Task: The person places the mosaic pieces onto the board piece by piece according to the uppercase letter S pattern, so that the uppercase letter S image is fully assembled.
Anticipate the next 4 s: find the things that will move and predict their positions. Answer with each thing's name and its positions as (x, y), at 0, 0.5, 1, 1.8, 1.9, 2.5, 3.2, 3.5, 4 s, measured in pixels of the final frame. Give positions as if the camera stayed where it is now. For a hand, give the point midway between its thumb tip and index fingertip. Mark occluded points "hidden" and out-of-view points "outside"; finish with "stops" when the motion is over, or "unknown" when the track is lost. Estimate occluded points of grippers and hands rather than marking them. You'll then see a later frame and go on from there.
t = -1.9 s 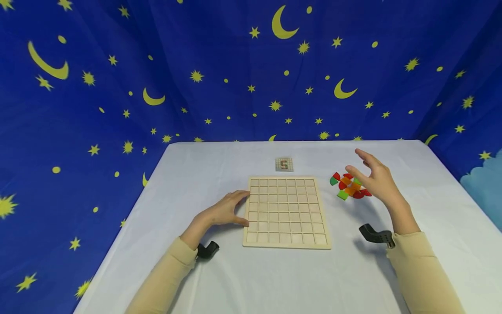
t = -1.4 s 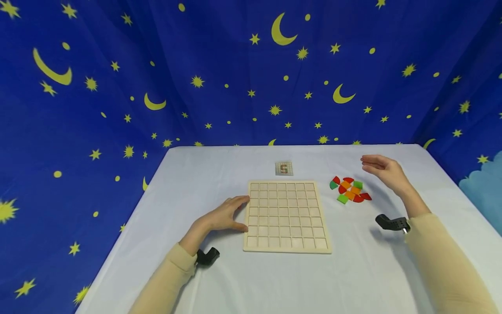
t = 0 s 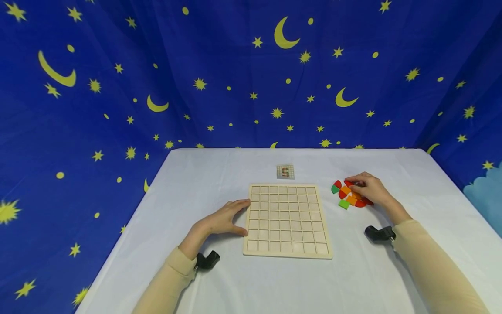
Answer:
red quarter-circle mosaic piece: (348, 183) (357, 173) (345, 167) (304, 178) (303, 179) (294, 191) (292, 197) stops
right hand: (348, 184) (354, 172) (341, 169) (301, 180) (300, 181) (292, 192) (289, 198) (288, 198) (298, 183)

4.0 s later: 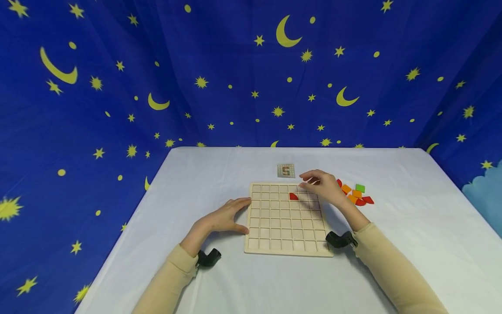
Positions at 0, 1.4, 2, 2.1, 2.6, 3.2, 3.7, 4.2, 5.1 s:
orange square mosaic piece: (346, 188) (345, 189) (345, 188) (347, 184) (340, 173) (300, 181) (288, 185) (285, 194) (284, 196)
right hand: (299, 182) (345, 187) (346, 186) (347, 183) (338, 172) (300, 179) (286, 184) (283, 193) (287, 182)

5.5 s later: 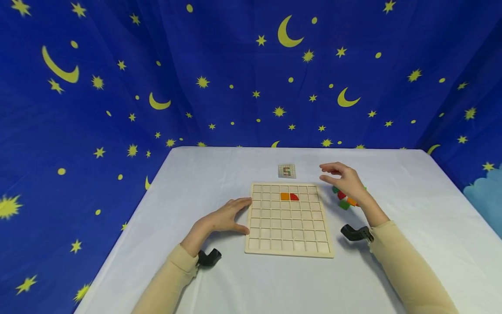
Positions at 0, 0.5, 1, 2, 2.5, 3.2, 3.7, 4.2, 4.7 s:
red quarter-circle mosaic piece: (341, 194) (341, 194) (341, 194) (341, 193) (340, 193) (338, 195) (335, 177) (296, 178) (280, 181)
right hand: (318, 171) (346, 175) (340, 190) (338, 192) (336, 192) (336, 195) (331, 177) (293, 178) (276, 181)

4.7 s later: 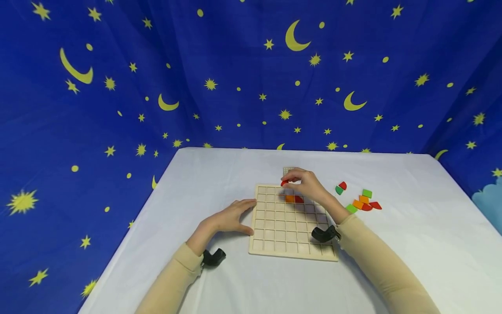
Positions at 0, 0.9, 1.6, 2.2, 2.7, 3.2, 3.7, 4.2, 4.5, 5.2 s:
red quarter-circle mosaic piece: (285, 183) (280, 197) stops
right hand: (282, 183) (276, 197) (275, 196) (274, 195) (287, 176) (331, 170) (369, 180) (369, 188) (368, 190) (369, 185)

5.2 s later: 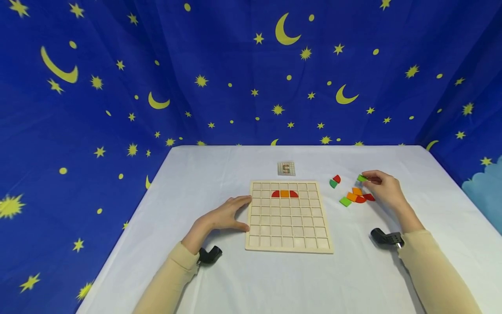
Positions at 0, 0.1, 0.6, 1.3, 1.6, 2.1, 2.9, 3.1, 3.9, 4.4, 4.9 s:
light green square mosaic piece: (362, 179) (361, 176) (326, 176) (279, 187) (275, 194) (275, 200) stops
right hand: (362, 178) (361, 176) (326, 175) (279, 187) (275, 194) (273, 200) (273, 200) (277, 192) (330, 181) stops

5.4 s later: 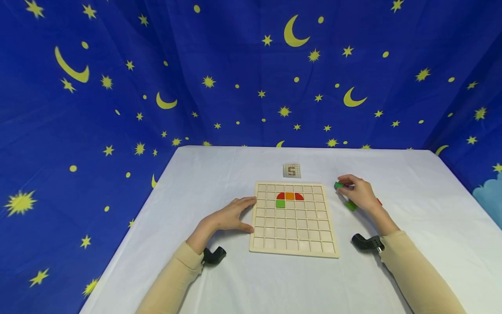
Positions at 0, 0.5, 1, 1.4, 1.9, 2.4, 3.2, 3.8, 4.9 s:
right hand: (337, 184) (336, 185) (336, 186) (338, 182) (365, 182) (363, 182) (344, 180) stops

